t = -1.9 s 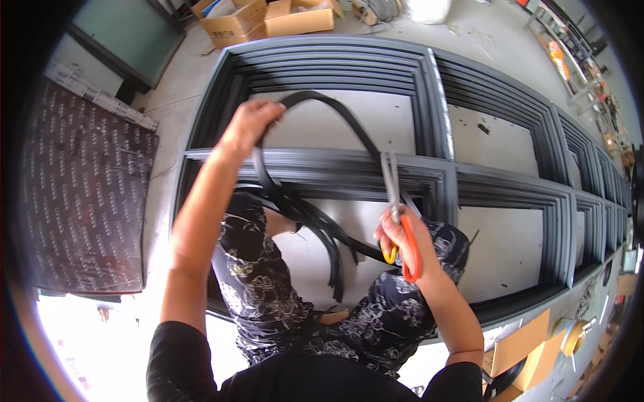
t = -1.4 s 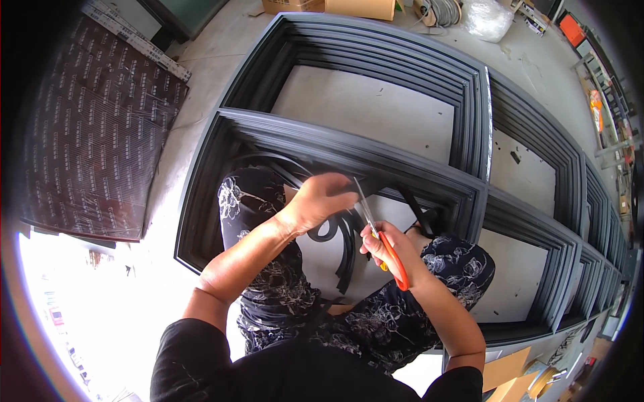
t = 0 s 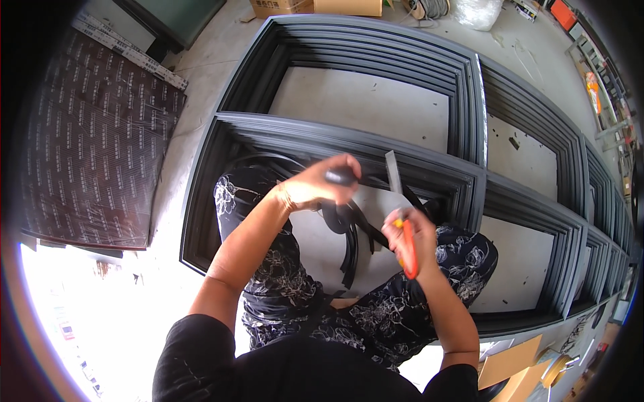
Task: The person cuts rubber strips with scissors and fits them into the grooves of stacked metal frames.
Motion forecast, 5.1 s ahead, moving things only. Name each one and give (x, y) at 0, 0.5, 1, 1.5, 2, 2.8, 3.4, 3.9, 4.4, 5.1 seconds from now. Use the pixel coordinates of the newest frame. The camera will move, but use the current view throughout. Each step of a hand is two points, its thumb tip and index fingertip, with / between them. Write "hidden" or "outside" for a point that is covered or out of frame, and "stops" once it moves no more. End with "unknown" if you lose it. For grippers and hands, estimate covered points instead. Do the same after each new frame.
orange-handled scissors: (401, 213) (406, 174) (532, 182) (525, 200) (497, 185) (545, 219) (439, 311) (557, 284) (422, 161) (528, 221)
long black rubber strip: (367, 181) (380, 174) (497, 181) (491, 193) (472, 195) (516, 158) (387, 170) (435, 174) (376, 106) (360, 174)
left hand: (353, 201)/(359, 179) (373, 192)/(386, 166) (358, 171)/(358, 161) (318, 155)/(316, 158) (360, 169)/(356, 161) (509, 176)/(505, 181) (306, 67)/(313, 71) (295, 83)/(296, 86) (275, 107)/(274, 109) (258, 110)/(263, 114)
right hand: (382, 228)/(389, 222) (393, 183)/(408, 170) (524, 165)/(539, 169) (517, 182)/(533, 189) (486, 173)/(504, 168) (528, 205)/(539, 203) (426, 305)/(443, 301) (559, 269)/(565, 271) (407, 152)/(427, 144) (515, 216)/(529, 216)

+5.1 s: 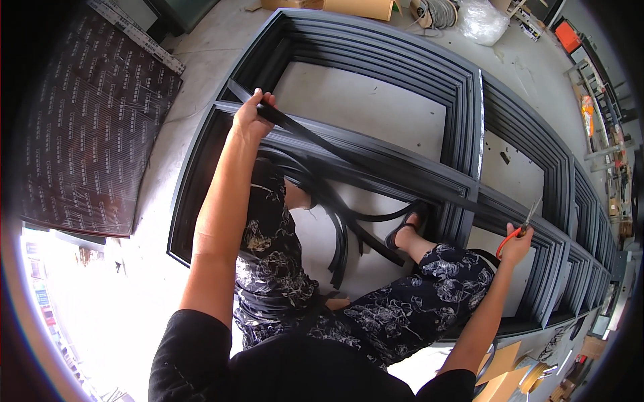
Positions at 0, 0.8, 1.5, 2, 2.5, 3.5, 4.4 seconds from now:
orange-handled scissors: (522, 229) (389, 218) (399, 210) (458, 208) (463, 188) (479, 188) (477, 188)
long black rubber strip: (362, 166) (329, 150) (318, 163) (341, 156) (352, 150) (379, 156) (381, 160)
left hand: (259, 88)/(264, 92) (250, 91)/(252, 96) (226, 105)/(230, 106) (240, 112)/(243, 115) (268, 118)/(270, 122) (239, 118)/(242, 121) (244, 114)/(245, 118)
right hand: (511, 223)/(523, 225) (383, 219)/(390, 209) (389, 217)/(400, 210) (447, 209)/(453, 195) (454, 194)/(462, 183) (472, 193)/(479, 184) (472, 192)/(478, 183)

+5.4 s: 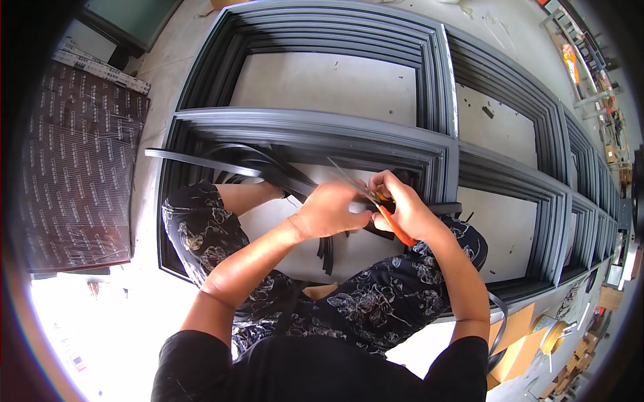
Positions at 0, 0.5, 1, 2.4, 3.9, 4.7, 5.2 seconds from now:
orange-handled scissors: (377, 201) (435, 219) (340, 253) (347, 267) (530, 214) (466, 192) (462, 196)
long black rubber strip: (364, 204) (365, 205) (357, 210) (416, 199) (320, 152) (319, 191) (317, 154)
left hand: (366, 218)/(369, 201) (342, 211)/(337, 206) (324, 221)/(321, 216) (372, 208)/(372, 190) (191, 108)/(191, 111) (171, 137)/(171, 138) (180, 127)/(178, 130)
right hand: (374, 220)/(375, 191) (443, 211)/(428, 206) (324, 257)/(326, 249) (334, 270)/(341, 273) (529, 211)/(535, 207) (467, 198)/(468, 179) (450, 209)/(459, 191)

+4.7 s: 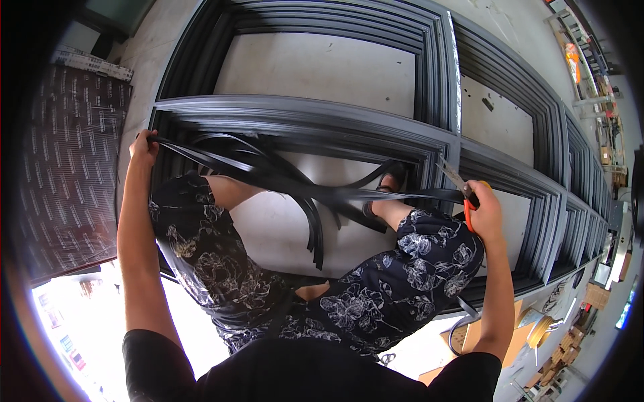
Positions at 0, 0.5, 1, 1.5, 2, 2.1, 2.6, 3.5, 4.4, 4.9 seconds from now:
orange-handled scissors: (468, 196) (464, 200) (462, 197) (473, 188) (498, 192) (499, 192) (500, 189) (504, 200) (486, 182) (484, 189)
long black rubber strip: (312, 191) (309, 150) (297, 145) (299, 155) (312, 125) (313, 121) (325, 95) (347, 120) (339, 129) (332, 129)
left hand: (149, 129)/(149, 131) (158, 118)/(156, 122) (141, 133)/(145, 135) (154, 137)/(155, 137) (162, 116)/(164, 113) (163, 111)/(165, 108) (164, 88)/(172, 84) (208, 89)/(210, 91) (192, 91)/(197, 97) (196, 95)/(196, 109)
right hand: (468, 202)/(471, 183) (450, 213)/(461, 194) (455, 207)/(465, 194) (464, 197)/(476, 186) (486, 190)/(501, 186) (488, 190)/(502, 187) (490, 185)/(505, 183) (491, 194)/(507, 196) (479, 185)/(492, 178) (472, 194)/(485, 187)

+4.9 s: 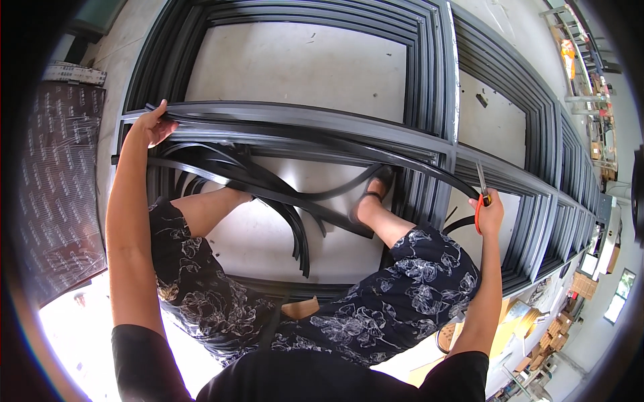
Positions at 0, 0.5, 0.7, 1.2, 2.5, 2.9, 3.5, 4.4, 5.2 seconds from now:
orange-handled scissors: (483, 198) (490, 172) (492, 166) (486, 173) (447, 165) (462, 176) (463, 167) (460, 154) (461, 156)
long black rubber strip: (322, 137) (324, 123) (320, 115) (310, 121) (288, 132) (324, 140) (324, 135) stops
left hand: (168, 99)/(168, 115) (155, 107)/(160, 120) (147, 112)/(154, 120) (153, 111)/(161, 123) (151, 125)/(158, 123) (159, 114)/(166, 117) (149, 116)/(155, 120) stops
right hand: (471, 202)/(484, 195) (475, 170)/(490, 165) (479, 163)/(495, 161) (473, 172)/(489, 168) (442, 173)/(453, 157) (453, 184)/(467, 171) (454, 173)/(465, 161) (457, 159)/(463, 148) (456, 161)/(463, 149)

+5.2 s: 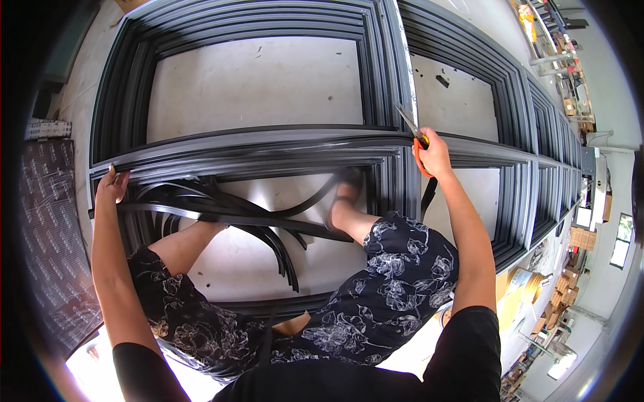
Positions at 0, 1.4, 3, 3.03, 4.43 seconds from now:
orange-handled scissors: (420, 141) (338, 235) (301, 303) (303, 303) (425, 285)
long black rubber strip: (270, 149) (326, 238) (318, 256) (320, 257) (301, 175)
left hand: (111, 165)/(117, 168) (327, 254)/(332, 238) (268, 283)/(270, 272) (264, 280)/(267, 264) (236, 192)/(231, 181)
right hand: (415, 146)/(420, 133) (335, 251)/(327, 228) (290, 313)/(299, 305) (291, 314)/(299, 305) (420, 285)/(429, 280)

